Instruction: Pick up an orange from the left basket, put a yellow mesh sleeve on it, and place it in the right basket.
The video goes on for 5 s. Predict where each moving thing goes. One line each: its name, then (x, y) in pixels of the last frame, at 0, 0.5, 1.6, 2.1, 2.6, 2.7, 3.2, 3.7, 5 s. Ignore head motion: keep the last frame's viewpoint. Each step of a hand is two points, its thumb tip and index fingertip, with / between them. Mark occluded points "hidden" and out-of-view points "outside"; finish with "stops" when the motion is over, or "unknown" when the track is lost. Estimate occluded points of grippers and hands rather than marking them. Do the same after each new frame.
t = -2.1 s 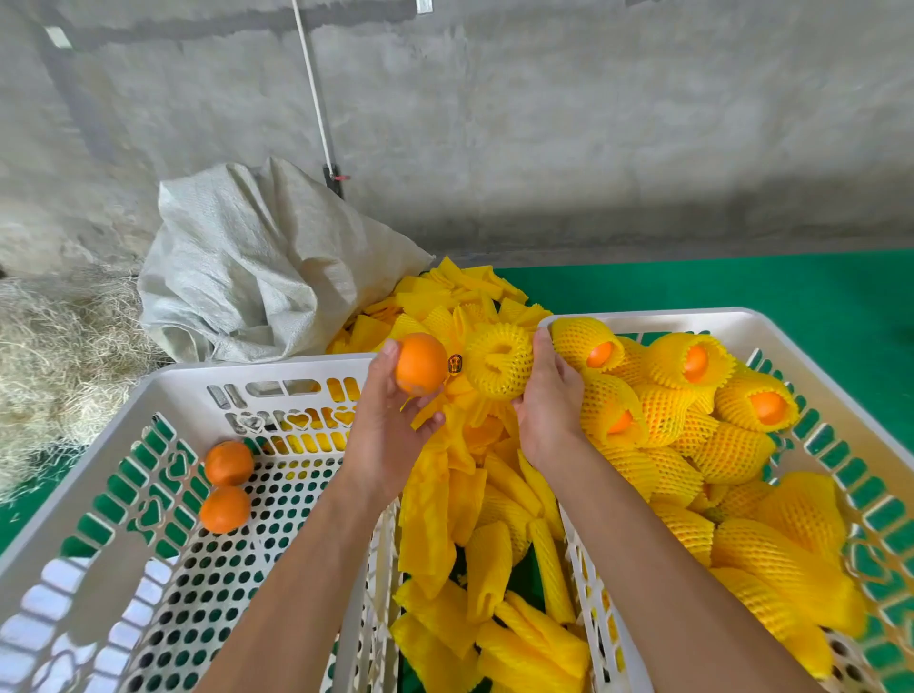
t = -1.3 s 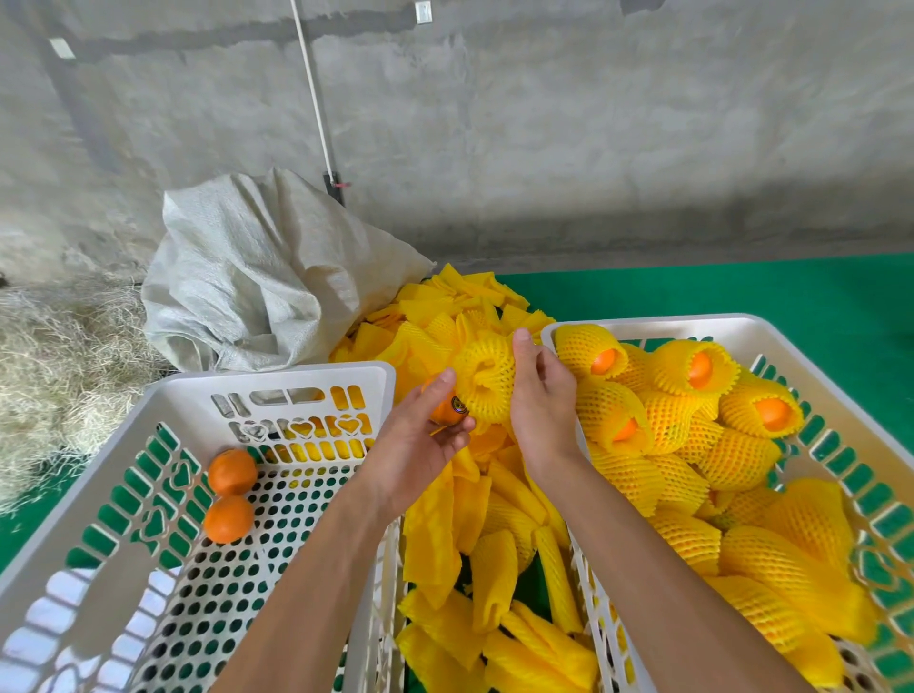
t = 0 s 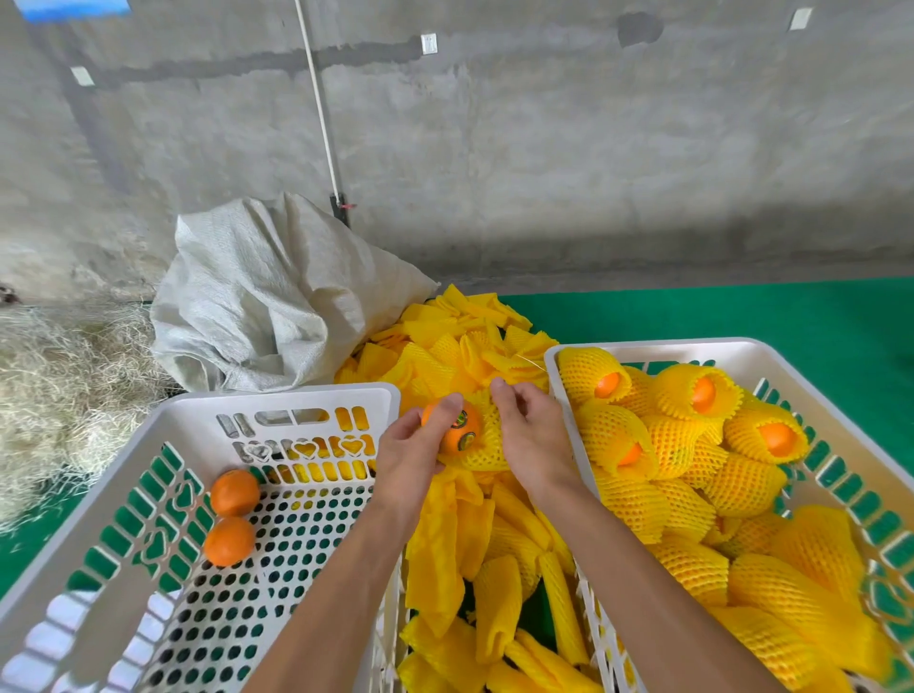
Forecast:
yellow mesh sleeve: (487, 436) (464, 441) (575, 336) (583, 367) (646, 387) stops
yellow mesh sleeve: (497, 604) (497, 604) (497, 604) (497, 604) (497, 604) (497, 604) (475, 657) (467, 442) (471, 417)
left hand: (459, 392)/(456, 414) (465, 415)/(449, 438) (478, 441)/(493, 437) (486, 477)/(504, 482) (459, 457)/(456, 443) (463, 456)/(457, 442) (465, 454)/(462, 445) (446, 415)/(440, 419) (462, 433)/(466, 422)
right hand: (496, 377)/(494, 412) (453, 398)/(462, 392) (563, 343)/(602, 307) (569, 378)/(597, 350) (473, 578)/(464, 502) (478, 592)/(470, 526) (482, 627)/(495, 609) (475, 403)/(487, 412) (477, 421)/(467, 409)

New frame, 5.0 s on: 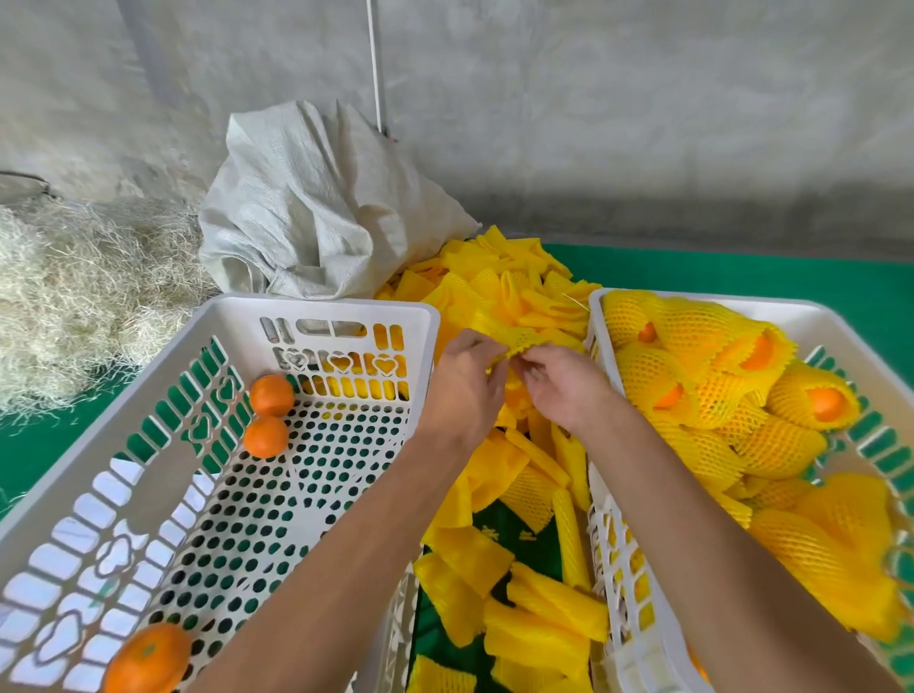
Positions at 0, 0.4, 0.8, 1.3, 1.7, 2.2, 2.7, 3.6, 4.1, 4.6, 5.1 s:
orange: (266, 437) (266, 437) (266, 437) (266, 437) (294, 408) (332, 370) (442, 318) (507, 349) (516, 330) (494, 325) (487, 345)
yellow mesh sleeve: (511, 343) (508, 338) (505, 328) (508, 342) (484, 364) (492, 357) (517, 344) (511, 346) (517, 317) (500, 303) (493, 301)
left hand: (501, 356)/(506, 347) (505, 352)/(499, 355) (510, 359)/(509, 361) (423, 318)/(433, 311) (286, 440)/(282, 406) (356, 378)/(342, 347) (471, 319)/(426, 286) (505, 337)/(510, 332) (495, 325)/(516, 336) (470, 313)/(475, 328) (475, 312)/(495, 339)
right hand: (516, 349)/(507, 336) (505, 347)/(491, 340) (523, 348)/(511, 352) (522, 365)/(503, 357) (482, 373)/(468, 356) (487, 365)/(471, 339) (504, 337)/(494, 322) (493, 323)/(488, 321) (507, 345)/(497, 347) (491, 322)/(482, 324) (455, 355)/(492, 331)

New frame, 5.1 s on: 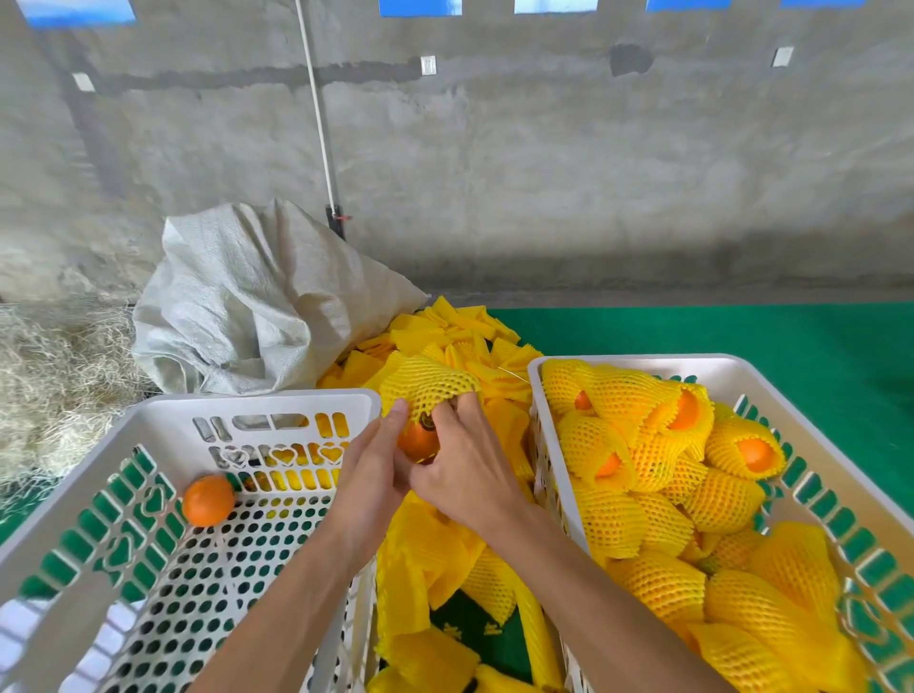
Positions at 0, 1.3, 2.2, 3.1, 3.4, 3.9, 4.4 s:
orange: (418, 437) (403, 433) (408, 420) (402, 423) (408, 411) (404, 412) (401, 417)
yellow mesh sleeve: (426, 389) (400, 403) (392, 406) (387, 408) (395, 405) (396, 405) (389, 417)
left hand: (407, 403)/(431, 426) (393, 396)/(421, 406) (412, 400)/(436, 406) (402, 405)/(428, 413) (426, 417)/(423, 403) (405, 427)/(419, 415) (412, 432)/(417, 423)
right hand: (390, 447)/(428, 417) (431, 411)/(431, 383) (432, 402)/(437, 386) (428, 410)/(433, 379) (438, 411)/(439, 379) (419, 425)/(432, 375) (443, 389)/(438, 379)

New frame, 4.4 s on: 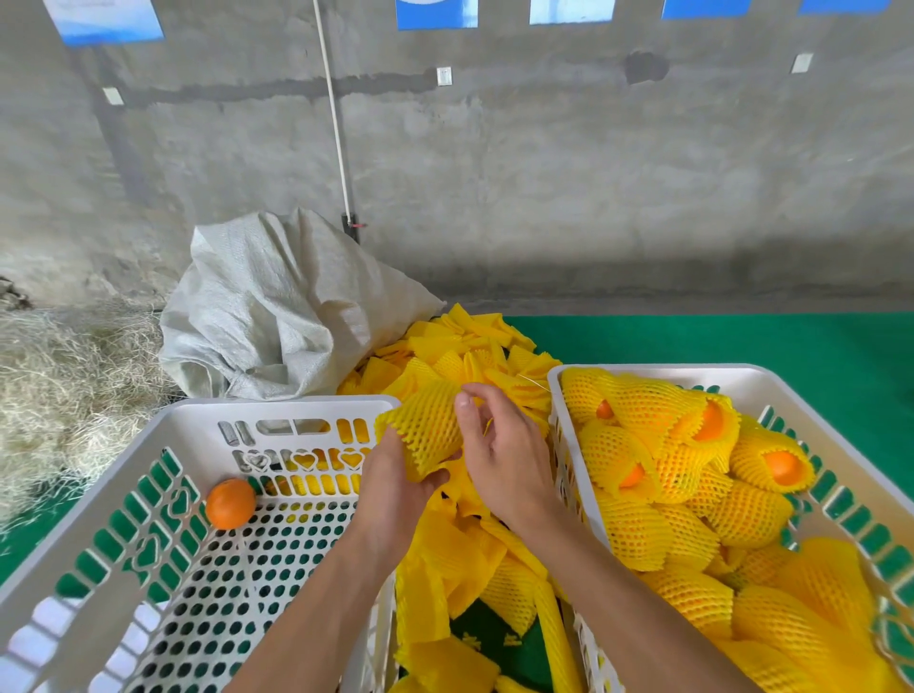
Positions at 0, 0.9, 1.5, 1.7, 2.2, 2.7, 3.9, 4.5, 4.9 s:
orange: (430, 424) (457, 414) (555, 353) hidden hidden hidden hidden hidden hidden
yellow mesh sleeve: (426, 424) (458, 411) (562, 348) (607, 362) (581, 387) (776, 559) stops
yellow mesh sleeve: hidden hidden hidden hidden hidden hidden (464, 558) (473, 581) (479, 576)
left hand: (435, 439)/(439, 430) (419, 419)/(448, 413) (408, 403)/(452, 413) (415, 403)/(454, 414) (428, 407)/(460, 423) (427, 410)/(458, 426) (365, 398)/(410, 423) stops
right hand: (468, 396)/(461, 387) (443, 405)/(486, 358) (522, 360)/(586, 310) (585, 379)/(613, 334) (571, 396)/(605, 368) (661, 415)/(657, 384) (449, 495)/(448, 454) (451, 561)/(456, 529) (442, 543)/(452, 513)

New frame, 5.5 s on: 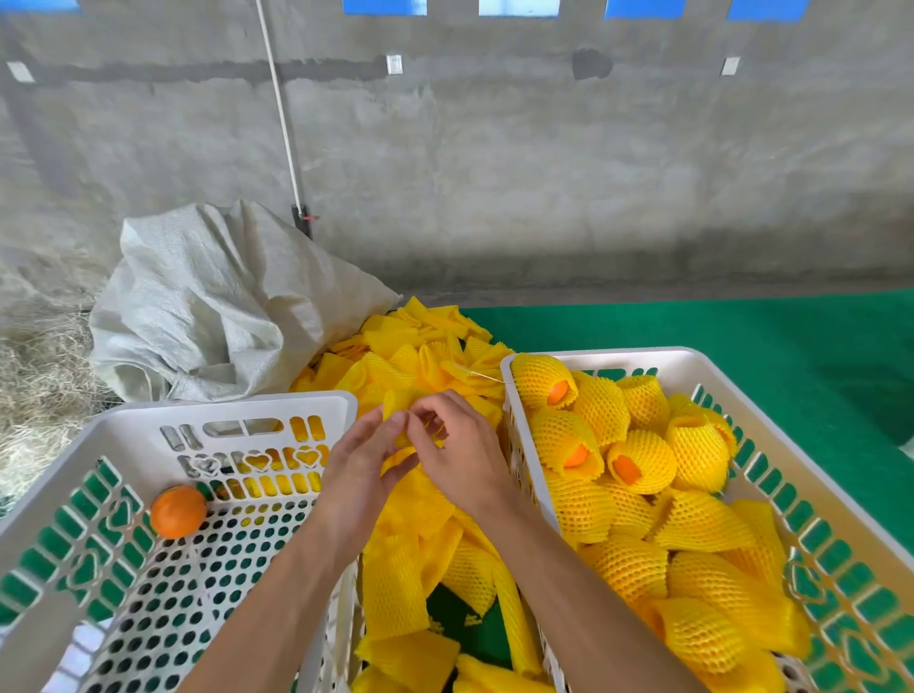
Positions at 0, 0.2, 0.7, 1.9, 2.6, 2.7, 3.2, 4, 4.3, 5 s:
orange: (179, 512) (179, 512) (179, 512) (179, 512) (179, 512) (179, 512) (179, 502) (288, 423) (401, 436) (401, 448)
yellow mesh sleeve: (401, 426) (407, 420) (411, 410) (420, 432) (412, 392) (413, 392) (410, 396) (409, 399) (413, 391) (393, 402)
left hand: (399, 415)/(396, 407) (396, 412)/(411, 410) (389, 413)/(397, 414) (391, 415)/(411, 409) (343, 402)/(351, 389) (303, 404)/(311, 392) (200, 508)/(179, 488) (306, 429)/(274, 405) (421, 431)/(387, 415) (413, 450)/(395, 419)
right hand: (409, 412)/(411, 414) (406, 406)/(418, 416) (415, 412)/(414, 423) (434, 392)/(415, 402) (443, 379)/(425, 377) (442, 377)/(428, 374) (442, 377)/(430, 371) (436, 377)/(427, 374) (434, 380)/(427, 381) (414, 390)/(402, 396)

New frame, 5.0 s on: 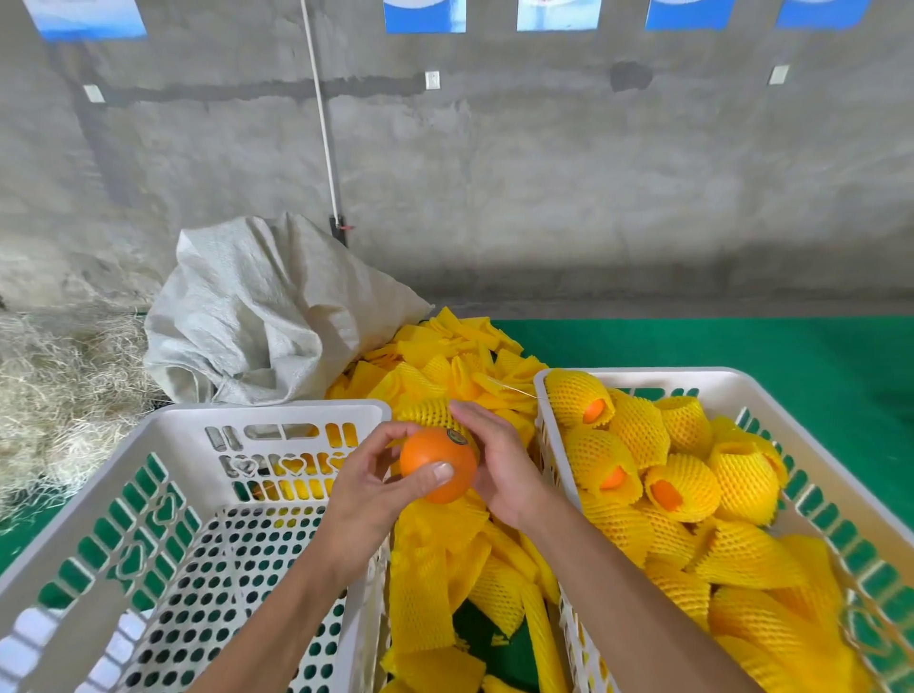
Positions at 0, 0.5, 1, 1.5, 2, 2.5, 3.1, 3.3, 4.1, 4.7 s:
orange: (437, 463) (414, 451) (403, 446) (403, 434) (412, 439) (384, 438) (379, 434) (366, 431) (370, 435) (474, 399)
yellow mesh sleeve: (428, 416) (445, 427) (405, 417) (399, 399) (413, 409) (393, 412) (383, 412) (370, 416) (372, 421) (468, 392)
left hand: (450, 467)/(430, 433) (427, 442)/(397, 435) (428, 436)/(384, 402) (421, 435)/(375, 421) (438, 444)/(384, 419) (395, 424)/(364, 416) (403, 421)/(368, 412) (388, 418)/(349, 412) (394, 426)/(363, 413) (455, 479)/(433, 399)
right hand: (449, 404)/(437, 409) (460, 394)/(454, 402) (434, 408)/(431, 405) (441, 411)/(431, 389) (460, 411)/(456, 394) (422, 424)/(426, 407) (433, 422)/(430, 403) (413, 430)/(412, 420) (410, 447)/(411, 405) (449, 399)/(490, 371)

